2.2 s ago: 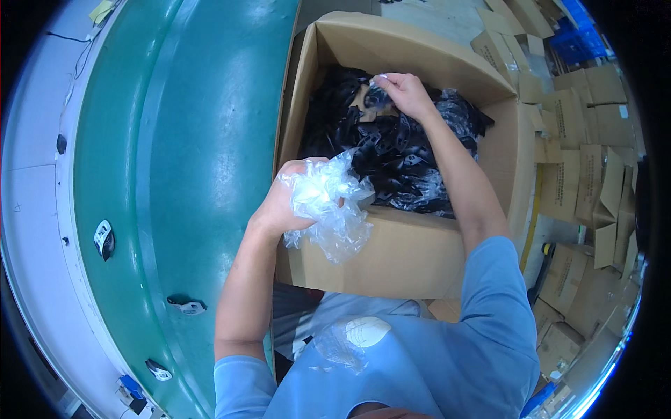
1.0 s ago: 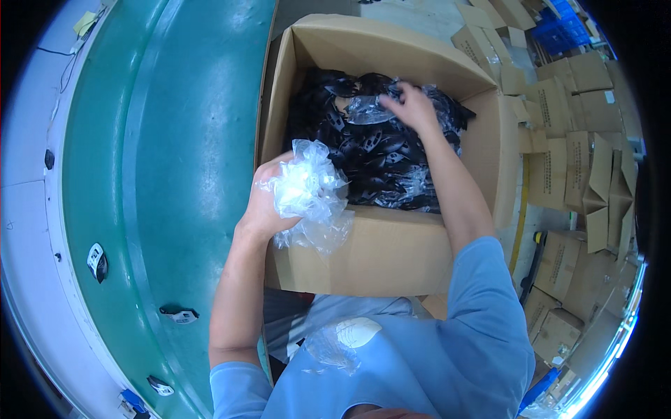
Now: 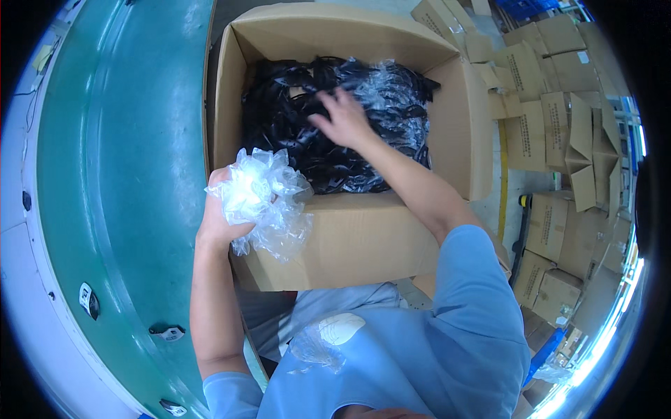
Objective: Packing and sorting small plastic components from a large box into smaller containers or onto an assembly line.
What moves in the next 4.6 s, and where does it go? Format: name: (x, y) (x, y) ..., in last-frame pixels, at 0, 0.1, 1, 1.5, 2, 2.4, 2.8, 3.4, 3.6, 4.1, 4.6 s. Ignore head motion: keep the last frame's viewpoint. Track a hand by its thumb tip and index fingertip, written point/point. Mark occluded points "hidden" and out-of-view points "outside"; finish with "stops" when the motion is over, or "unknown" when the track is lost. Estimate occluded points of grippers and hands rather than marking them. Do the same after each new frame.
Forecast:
bunch of clear plastic bags: (264, 201) (264, 201) (271, 194) (275, 187) (278, 185) (286, 173) (300, 170) (297, 159) (295, 155) (296, 150) (296, 143)
bagged black plastic parts: hidden hidden (355, 86) (370, 93) (359, 91) (385, 71) (396, 89) (413, 63) (409, 90) (400, 123) (422, 116)
left hand: (274, 195)/(267, 187) (272, 197)/(264, 186) (276, 193)/(271, 182) (285, 186)/(280, 173) (283, 182)/(280, 168) (295, 172)/(291, 157) (306, 171)/(311, 154) (304, 154)/(302, 142) (301, 149)/(301, 139) (302, 144)/(303, 132) (303, 137)/(302, 123)
right hand: (315, 117)/(325, 91) (287, 133)/(282, 110) (361, 70)/(372, 73) (391, 102)/(399, 97) (360, 106)/(359, 98) (409, 48)/(402, 51) (397, 73)/(412, 77) (433, 38)/(430, 42) (425, 60)/(422, 67) (391, 104)/(397, 100) (410, 99)/(425, 104)

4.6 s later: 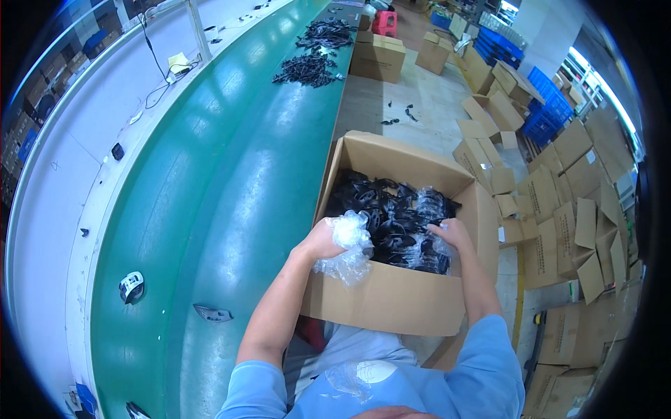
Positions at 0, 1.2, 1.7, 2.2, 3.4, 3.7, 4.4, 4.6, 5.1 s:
bunch of clear plastic bags: (349, 244) (332, 220) (329, 217) (325, 217) (323, 214) (330, 206) (324, 213) (324, 213) (319, 215)
left hand: (355, 241)/(356, 232) (327, 195)/(345, 187) (331, 192)/(337, 198) (321, 190)/(329, 196) (314, 186)/(323, 190) (320, 188)/(331, 192) (309, 185)/(316, 195) (306, 184)/(314, 194) (301, 188)/(310, 194)
right hand: (431, 227)/(443, 231) (343, 216)/(337, 195) (348, 235)/(360, 207) (349, 247)/(357, 222) (279, 118)/(289, 107) (244, 232)/(241, 221) (240, 238)/(238, 226) (240, 237)/(237, 226) (234, 232)/(228, 215)

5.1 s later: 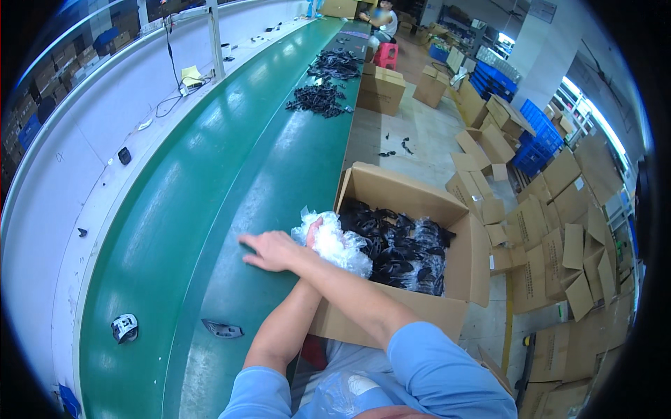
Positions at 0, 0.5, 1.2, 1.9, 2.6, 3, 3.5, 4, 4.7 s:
left hand: (317, 215)/(327, 222) (336, 214)/(354, 209) (332, 217)/(342, 227) (332, 217)/(342, 228) (332, 217)/(342, 228) (332, 216)/(343, 227) (331, 217)/(342, 227) (327, 225)/(339, 231) (325, 223)/(336, 232)
right hand: (250, 255)/(244, 237) (302, 119)/(314, 111) (239, 246)/(237, 241) (238, 240)/(237, 236) (238, 239)/(237, 235) (238, 239)/(237, 235) (238, 239)/(237, 236) (233, 258)/(233, 255) (232, 259)/(231, 256)

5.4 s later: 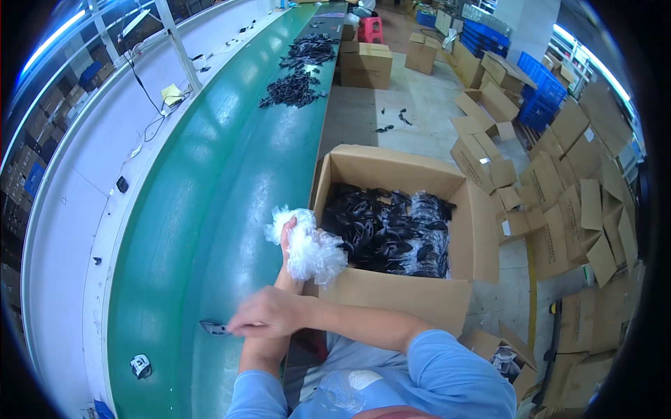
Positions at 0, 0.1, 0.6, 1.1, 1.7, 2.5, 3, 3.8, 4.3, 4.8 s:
bunch of clear plastic bags: (308, 247) (310, 249) (316, 282) (315, 277) (296, 275) (289, 292) (295, 292) (298, 301) (308, 289) (299, 286)
small clear plastic bag: hidden hidden hidden hidden hidden hidden (392, 216) (398, 212) (390, 207) (315, 260)
left hand: (294, 215)/(306, 228) (291, 218)/(304, 230) (331, 270)/(329, 260) (336, 269)/(334, 254) (289, 253)/(304, 262) (281, 277)/(300, 271) (292, 281)/(299, 270) (308, 290)/(308, 282) (322, 281)/(320, 270) (311, 269)/(315, 258)
right hand: (244, 328)/(240, 324) (278, 337)/(271, 331) (350, 272)/(331, 258) (352, 261)/(329, 247) (353, 265)/(338, 251) (414, 256)/(419, 246) (390, 216)/(391, 208) (407, 204)/(408, 200) (397, 200)/(397, 197) (317, 268)/(316, 261)

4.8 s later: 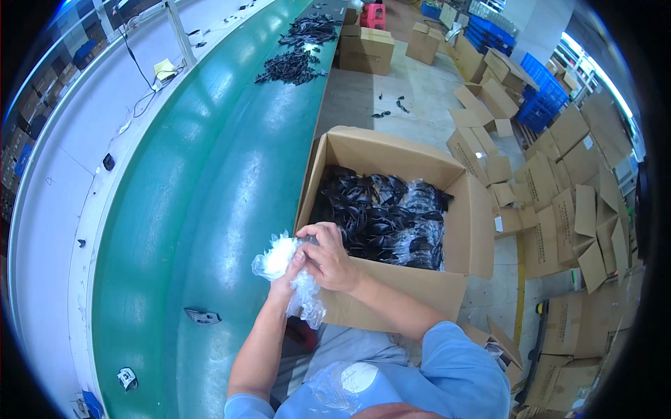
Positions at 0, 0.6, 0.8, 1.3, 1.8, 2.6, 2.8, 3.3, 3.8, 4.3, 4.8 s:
bunch of clear plastic bags: (287, 272) (288, 284) (292, 294) (299, 287) (308, 282) (317, 284) (307, 272) (297, 275) (312, 293) (312, 284) (321, 278)
small clear plastic bag: hidden (388, 189) (388, 193) (389, 178) (363, 189) (381, 166) (352, 203) hidden hidden hidden hidden
small clear plastic bag: hidden hidden hidden hidden hidden hidden hidden hidden (386, 191) (387, 181) (400, 185)
left hand: (299, 255)/(303, 242) (295, 272)/(295, 265) (309, 287)/(302, 282) (313, 285)/(308, 275) (325, 276)/(317, 267) (334, 287)/(329, 269) (329, 270)/(322, 246) (310, 262)/(301, 254) (326, 285)/(318, 274) (328, 279)/(319, 269) (337, 275)/(330, 266)
right hand: (307, 253)/(305, 247) (396, 188)/(398, 185) (391, 195)/(397, 193) (388, 184)/(391, 175) (374, 178)/(374, 180) (385, 162)/(384, 156) (363, 203)/(359, 195) (388, 190)/(387, 189) (384, 196)/(391, 193) (379, 182)/(385, 185) (403, 175)/(405, 173)

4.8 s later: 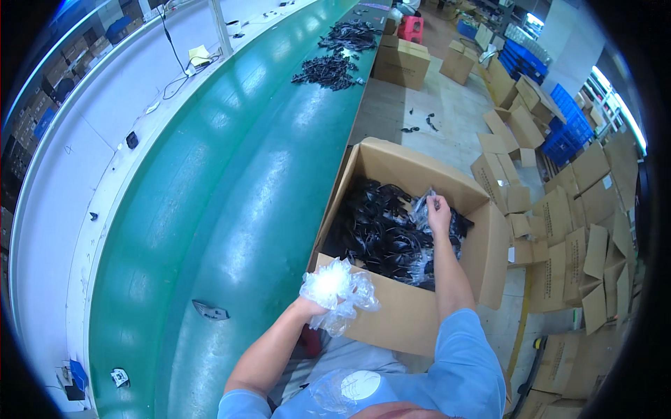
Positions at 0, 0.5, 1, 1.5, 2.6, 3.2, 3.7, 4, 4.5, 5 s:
bunch of clear plastic bags: (337, 291) (346, 284) (337, 270) (305, 242) (274, 260) (290, 268) (280, 268) (304, 254) (300, 249) (303, 232)
small clear plastic bag: (424, 207) (428, 225) (396, 231) hidden hidden hidden hidden hidden hidden hidden
left hand: (353, 291)/(347, 280) (355, 286)/(356, 275) (350, 268)/(349, 258) (297, 224)/(305, 224) (286, 238)/(297, 232) (273, 247)/(282, 245) (289, 256)/(295, 255) (311, 241)/(312, 237) (308, 236)/(310, 234) (318, 224)/(310, 208)
right hand: (428, 198)/(430, 196) (434, 216)/(435, 216) (406, 226)/(409, 209) (310, 251)/(307, 232) (294, 248)/(288, 232) (436, 218)/(438, 214) (410, 257)/(419, 238) (424, 257)/(427, 243) (420, 235)/(428, 222) (314, 208)/(308, 196)

